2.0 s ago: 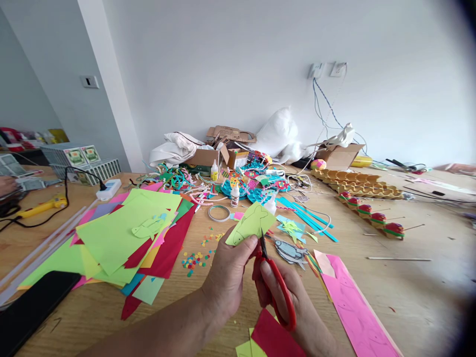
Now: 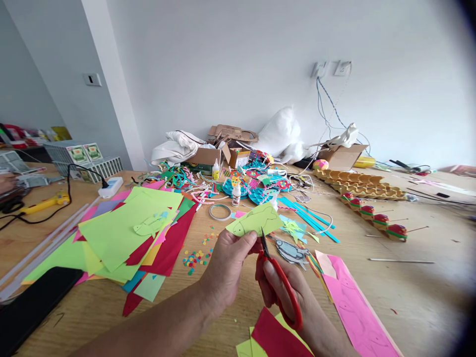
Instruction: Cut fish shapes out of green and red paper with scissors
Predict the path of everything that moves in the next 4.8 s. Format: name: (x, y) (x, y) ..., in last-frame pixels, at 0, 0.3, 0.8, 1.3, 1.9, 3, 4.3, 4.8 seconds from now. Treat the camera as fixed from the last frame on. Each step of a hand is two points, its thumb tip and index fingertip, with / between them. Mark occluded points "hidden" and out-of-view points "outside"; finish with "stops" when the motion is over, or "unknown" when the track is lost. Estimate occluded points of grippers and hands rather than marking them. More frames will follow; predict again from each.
left hand: (263, 230)/(271, 219) (262, 232)/(270, 227) (258, 230)/(262, 232) (259, 231)/(263, 232) (260, 231)/(263, 234) (262, 231)/(262, 234) (254, 226)/(257, 230) (254, 227)/(257, 230)

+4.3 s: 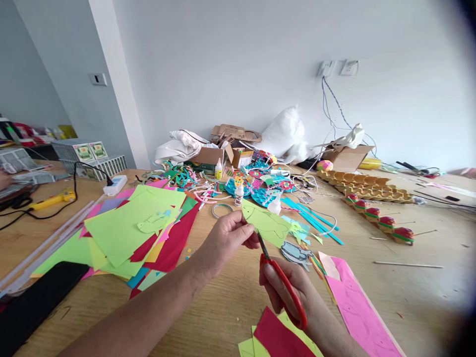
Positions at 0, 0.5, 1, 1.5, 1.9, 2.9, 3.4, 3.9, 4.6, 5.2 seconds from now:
green paper piece with fish outline: (266, 223) (265, 224) (260, 225) (257, 216) (255, 229) (255, 232) (254, 236) stops
left hand: (258, 225)/(261, 230) (258, 226)/(261, 230) (249, 217)/(249, 220) (250, 221)/(241, 216) (262, 244)/(264, 227) (268, 237)/(270, 227) (270, 239)/(268, 233) (265, 233)/(270, 226) (265, 233)/(265, 236) (267, 235)/(265, 241)
right hand: (259, 261)/(259, 286) (259, 262)/(260, 288) (253, 266)/(263, 289) (262, 257)/(262, 284) (266, 257)/(269, 289) (266, 261)/(265, 291) (267, 262)/(266, 294) (265, 260)/(262, 289) stops

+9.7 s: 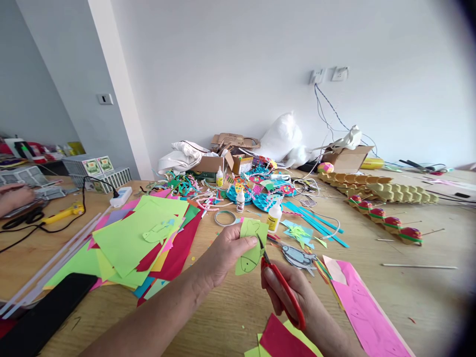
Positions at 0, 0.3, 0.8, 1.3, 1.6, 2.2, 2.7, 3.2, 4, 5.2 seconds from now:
red-handled scissors: (276, 277) (275, 277) (275, 278) (275, 278) (274, 277) (274, 277) (273, 277) (274, 279) (279, 296) (281, 296)
green paper piece with fish outline: (251, 245) (249, 246) (251, 245) (251, 245) (250, 245) (251, 246) (248, 247) (252, 248) (269, 257) (275, 258)
left hand: (261, 239)/(261, 244) (261, 239)/(263, 243) (261, 237)/(262, 242) (260, 237)/(261, 242) (261, 235)/(263, 238) (259, 235)/(263, 238) (257, 230)/(253, 240) (255, 229)/(252, 236) (263, 242)/(264, 242) (268, 244)/(269, 247)
right hand: (258, 265)/(263, 289) (256, 267)/(269, 291) (258, 267)/(264, 292) (258, 266)/(264, 290) (257, 265)/(263, 290) (258, 266)/(265, 290) (256, 266)/(263, 291) (258, 264)/(259, 291) (260, 268)/(255, 290) (264, 273)/(256, 292)

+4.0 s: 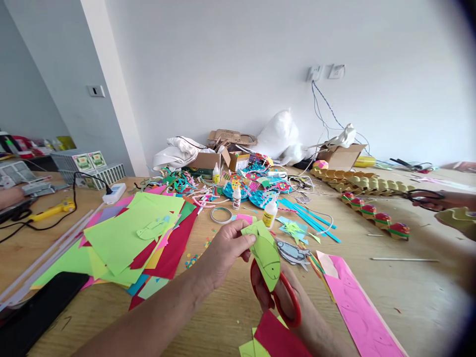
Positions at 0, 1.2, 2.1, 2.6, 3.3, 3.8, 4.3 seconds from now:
red-handled scissors: (274, 291) (276, 291) (274, 292) (275, 295) (277, 298) (289, 300) (284, 286)
green paper piece with fish outline: (264, 253) (270, 254) (271, 255) (270, 258) (270, 262) (269, 266) (262, 269)
left hand: (259, 238)/(259, 238) (264, 240)/(265, 244) (258, 234)/(258, 246) (259, 236)/(257, 248) (258, 237)/(259, 249) (259, 237)/(257, 252) (258, 239)/(249, 253)
right hand: (256, 264)/(250, 286) (260, 268)/(251, 288) (256, 265)/(249, 287) (258, 266)/(256, 286) (260, 275)/(253, 288) (269, 269)/(248, 277) (253, 268)/(254, 288)

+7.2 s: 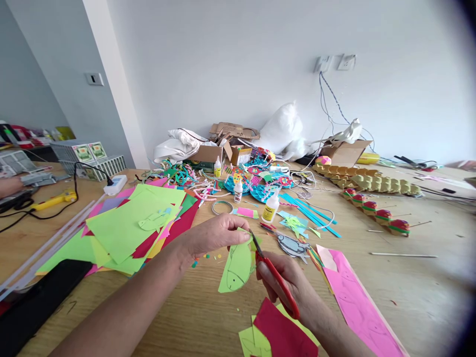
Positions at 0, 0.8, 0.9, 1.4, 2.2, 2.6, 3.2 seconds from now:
red-handled scissors: (269, 270) (284, 245) (281, 242) (306, 233) (289, 239) (265, 267) (263, 267)
green paper piece with fish outline: (238, 265) (231, 261) (234, 263) (257, 228) (247, 227) (234, 219) (237, 226)
left hand: (251, 238)/(244, 245) (259, 246)/(247, 249) (261, 247)/(246, 249) (267, 252)/(266, 228) (264, 233)/(259, 244) (250, 222)/(252, 229) (257, 226)/(259, 231)
right hand: (252, 258)/(261, 281) (256, 250)/(260, 247) (256, 250)/(260, 247) (277, 228)/(284, 229) (265, 234)/(273, 238) (255, 251)/(253, 281) (256, 249)/(251, 282)

